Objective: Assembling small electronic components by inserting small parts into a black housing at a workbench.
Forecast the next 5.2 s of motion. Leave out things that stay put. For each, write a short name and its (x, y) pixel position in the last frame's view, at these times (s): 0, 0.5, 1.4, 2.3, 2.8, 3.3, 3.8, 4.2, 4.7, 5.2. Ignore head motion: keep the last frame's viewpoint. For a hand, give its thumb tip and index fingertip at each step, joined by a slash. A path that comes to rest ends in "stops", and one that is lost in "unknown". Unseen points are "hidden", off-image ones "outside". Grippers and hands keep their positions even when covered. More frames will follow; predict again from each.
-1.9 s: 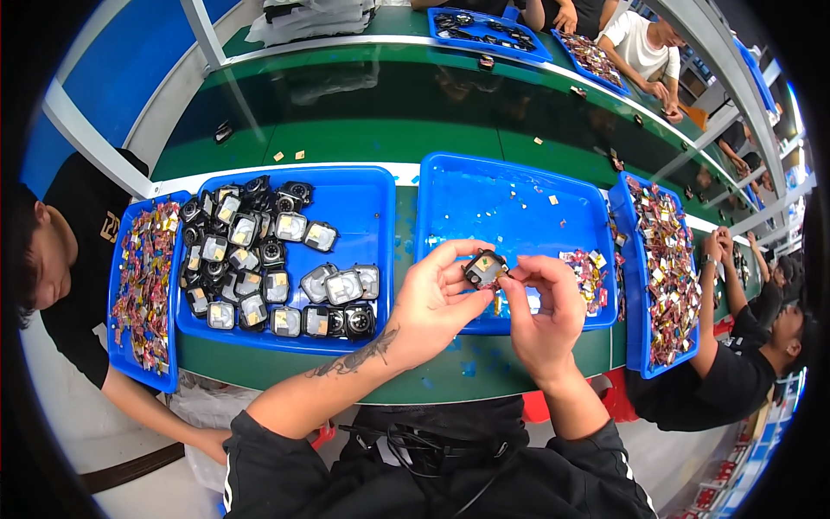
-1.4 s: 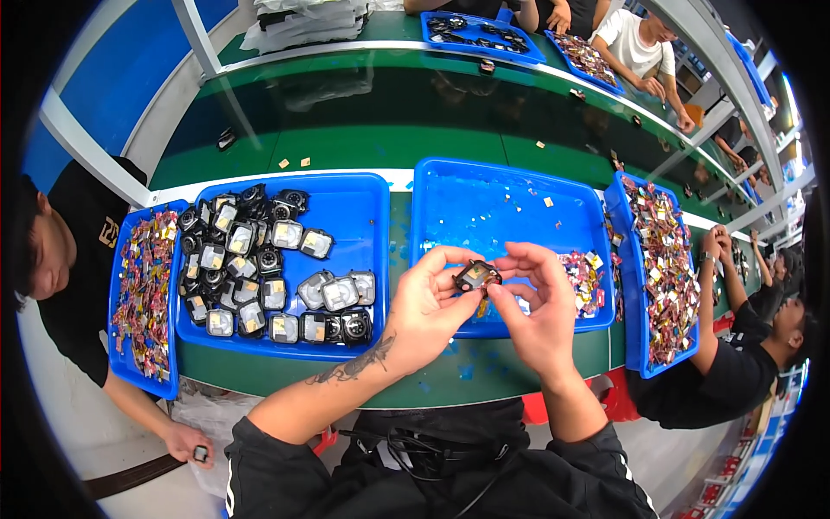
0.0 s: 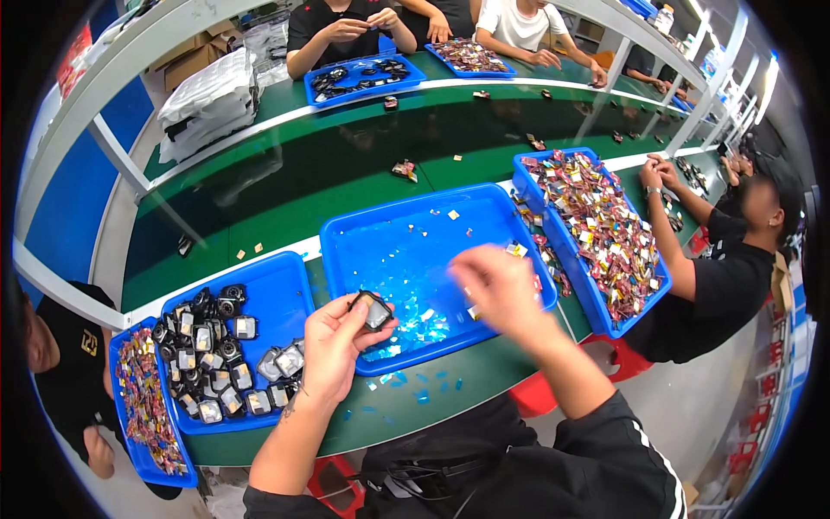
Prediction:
black watch housing: (372, 311) (363, 302) (391, 320) (387, 318) (376, 313) (378, 308) (381, 305) (387, 308) (388, 311) (377, 307)
small red wired circuit board: hidden (492, 277) (433, 341) (430, 338) (419, 335) (417, 318) (420, 335) (409, 332) (413, 328) (417, 324)
left hand: (365, 304)/(379, 297) (370, 305)/(371, 275) (423, 346)/(420, 341) (420, 342)/(420, 335) (414, 334)/(417, 335) (391, 319)/(395, 289) (396, 325)/(387, 278) (402, 332)/(397, 281) (404, 335)/(397, 286) (392, 327)/(383, 276)
right hand: (457, 272)/(459, 265) (502, 274)/(500, 268) (420, 327)/(426, 319) (421, 319)/(426, 316) (437, 301)/(422, 281) (438, 323)/(440, 305) (418, 326)/(413, 311) (409, 319)/(407, 309) (410, 319)/(413, 315) (427, 324)/(440, 300)

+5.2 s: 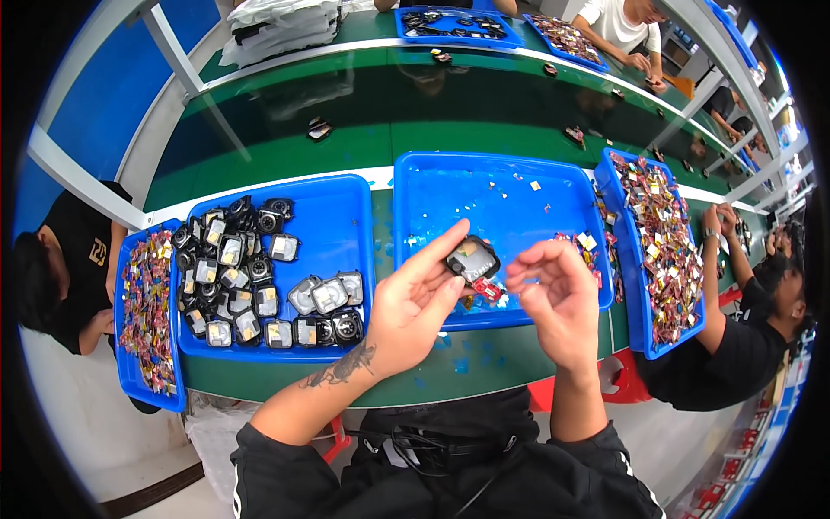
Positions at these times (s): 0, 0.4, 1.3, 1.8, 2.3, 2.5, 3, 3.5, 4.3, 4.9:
black watch housing: (472, 259) (472, 283) (475, 283) (478, 282) (470, 215) (489, 121) (524, 121) stops
black watch housing: (329, 296) (329, 296) (329, 296) (329, 296) (329, 296) (349, 283) (398, 251) (434, 272) (461, 276) (450, 272)
small red wired circuit board: (489, 289) (488, 311) (483, 302) (478, 299) (486, 218) (482, 117) hidden hidden hidden hidden
left hand: (461, 285)/(465, 227) (463, 305)/(490, 289) (470, 313)/(487, 290) (475, 313)/(491, 286) (424, 280)/(426, 220) (333, 301)/(325, 274) (410, 241)/(399, 203) (435, 256)/(439, 246) (491, 316)/(493, 303) (480, 298)/(481, 290)
right hand: (502, 292)/(521, 270) (498, 304)/(497, 291) (491, 303)/(508, 278) (494, 300)/(515, 268) (485, 215)/(491, 182) (483, 132)/(496, 117) (434, 231)/(431, 221) (576, 252)/(588, 242) (506, 307)/(510, 281) (495, 254)/(489, 245)

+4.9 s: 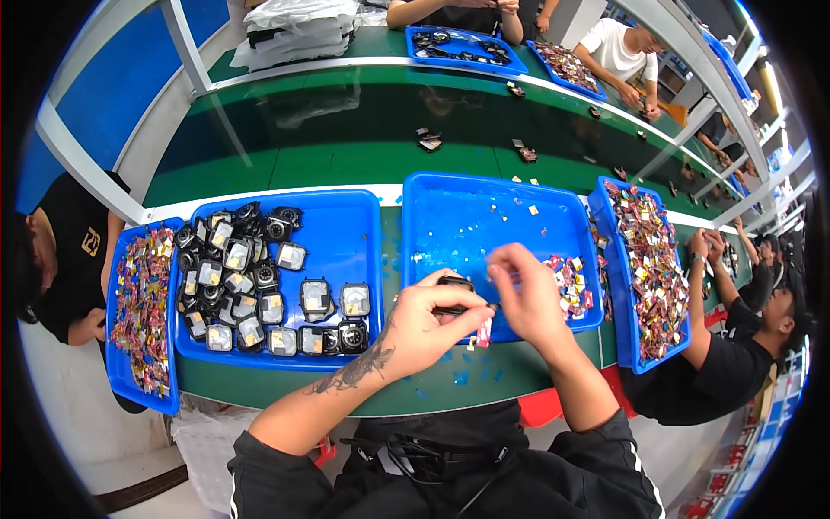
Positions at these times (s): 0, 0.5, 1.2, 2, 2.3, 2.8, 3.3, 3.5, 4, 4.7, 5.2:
black watch housing: (454, 288) (448, 265) (476, 273) (489, 282) (480, 273) (472, 277) (480, 296) (483, 296) (484, 286) (487, 289) (460, 195)
black watch housing: (315, 296) (315, 296) (315, 296) (315, 296) (315, 296) (315, 296) (315, 296) (315, 296) (315, 296) (315, 296) (346, 290)
small red wired circuit board: (484, 331) (479, 306) (483, 316) (483, 326) (482, 299) (472, 315) (490, 324) (492, 321) (482, 310) (482, 309) (463, 203)
left hand: (482, 313)/(482, 306) (452, 280)/(450, 235) (462, 292)/(473, 263) (461, 297)/(470, 265) (457, 294)/(473, 265) (462, 301)/(474, 275) (464, 317)/(486, 301) (473, 324)/(483, 308) (474, 317)/(485, 292) (474, 314)/(483, 280) (363, 292)/(353, 249)
right hand: (494, 273)/(489, 265) (493, 291)/(490, 278) (480, 290)/(480, 280) (483, 289)/(501, 285) (495, 310)/(498, 300) (478, 324)/(490, 305) (504, 314)/(499, 308) (507, 314)/(504, 307) (492, 311)/(506, 289) (485, 308)/(505, 285) (473, 196)/(477, 169)

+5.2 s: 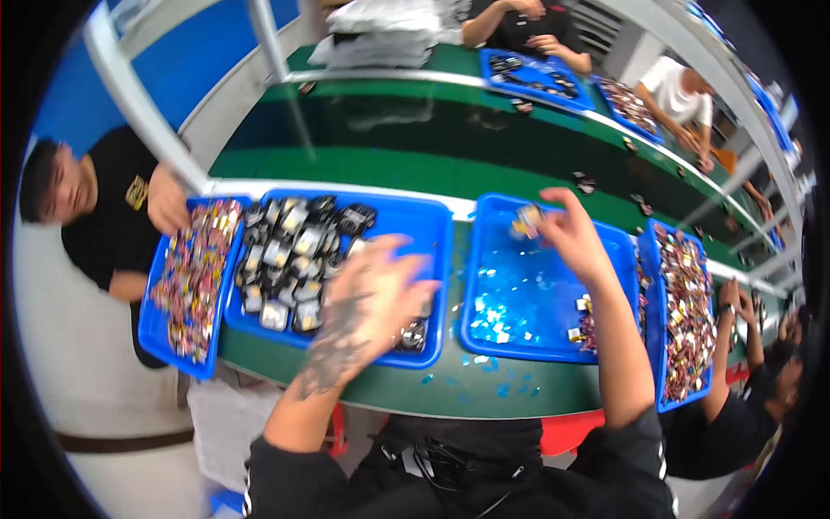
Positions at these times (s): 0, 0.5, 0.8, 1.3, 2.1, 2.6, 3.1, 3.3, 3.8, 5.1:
black watch housing: (529, 219) (587, 193) stops
black watch housing: (412, 292) (446, 290) (511, 293) (485, 286) (487, 285) (510, 309) (488, 292) (486, 288) (494, 298) (488, 309)
small red wired circuit board: hidden hidden hidden hidden (591, 311) (536, 330) (510, 303) (511, 300) (511, 305) (542, 316)
left hand: (426, 297)/(423, 255) (438, 283)/(444, 260) (507, 300)/(514, 273) (493, 289)/(493, 261) (496, 305)/(510, 298) (537, 348)/(534, 329) (514, 306)/(519, 311) (509, 299)/(518, 306) (520, 318)/(527, 317) (518, 318)/(523, 290)
right hand: (537, 221)/(542, 196) (491, 235)/(489, 223) (527, 300)/(523, 302) (591, 333)/(592, 326) (597, 310)/(600, 306) (549, 324)/(561, 300) (510, 334)/(531, 304) (518, 324)/(532, 311) (524, 330)/(535, 321) (571, 312)/(569, 299)

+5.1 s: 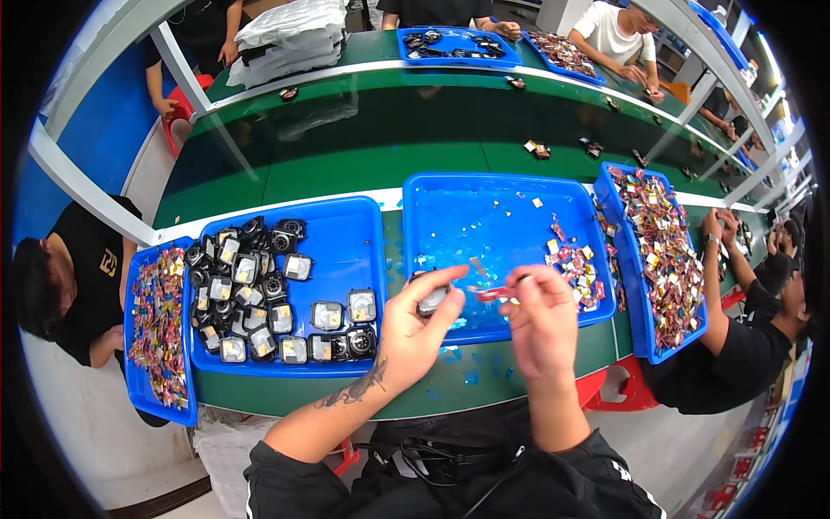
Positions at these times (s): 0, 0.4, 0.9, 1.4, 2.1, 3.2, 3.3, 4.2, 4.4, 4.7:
black watch housing: (431, 297) (450, 276) (465, 282) (474, 284) (485, 289) (482, 315) (482, 315) (443, 297) (457, 192) (472, 146)
black watch housing: (362, 306) (362, 306) (362, 306) (362, 306) (362, 306) (362, 306) (362, 306) (362, 306) (370, 297) (383, 283)
small red wired circuit board: (492, 293) (473, 315) (474, 320) (474, 321) (467, 322) (484, 321) (485, 319) (493, 295) (478, 186) (465, 144)
left hand: (465, 301)/(466, 270) (446, 286)/(448, 250) (463, 304)/(471, 273) (463, 308)/(472, 277) (458, 307)/(467, 287) (471, 335)/(476, 326) (471, 331)/(476, 324) (469, 307)/(448, 257) (384, 292)/(373, 251) (369, 317)/(365, 290)
right hand: (523, 283)/(518, 270) (489, 305)/(491, 292) (478, 298)/(481, 285) (479, 299)/(480, 291) (472, 301)/(497, 294) (500, 322)/(499, 317) (499, 321)/(499, 315) (479, 298)/(493, 260) (476, 197)/(484, 166) (466, 154)/(483, 133)

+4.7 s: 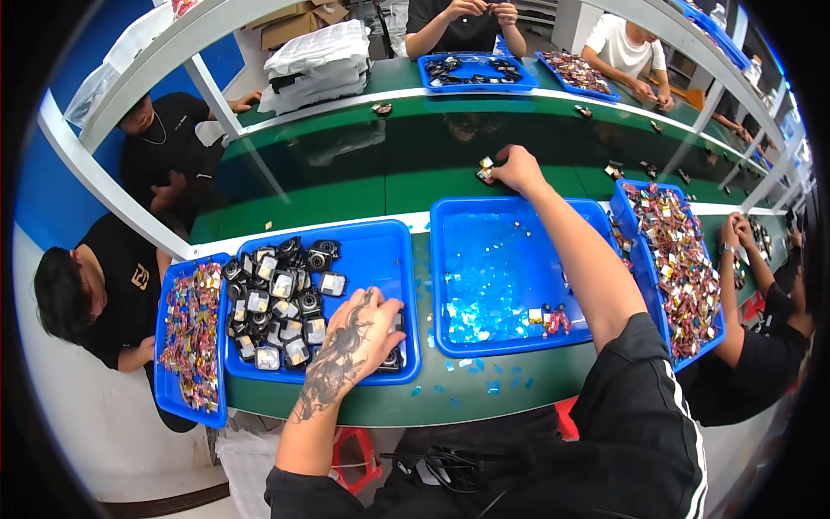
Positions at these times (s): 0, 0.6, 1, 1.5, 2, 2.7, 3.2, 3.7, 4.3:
black watch housing: (490, 171) (506, 181) stops
black watch housing: (409, 297) (436, 268) (441, 278) (435, 263) (481, 306) (489, 324) (479, 322) (455, 291) (479, 283)
small red wired circuit board: (555, 319) (555, 319) (554, 319) (565, 287) (512, 347) (508, 312) (499, 321) (501, 311) (482, 324)
left hand: (397, 330)/(394, 305) (433, 256)/(435, 245) (442, 268)/(435, 267) (461, 289)/(467, 271) (505, 339)/(511, 316) (503, 344)/(502, 333) (492, 335)/(488, 325) (468, 296)/(473, 271) (473, 301)/(475, 271)
right hand: (487, 178)/(502, 157) (574, 302)/(575, 297) (555, 309)/(557, 303) (579, 268)/(579, 264) (526, 323)/(529, 310) (515, 321)/(515, 331) (499, 299)/(494, 312) (503, 295)/(498, 281) (489, 298)/(488, 288)

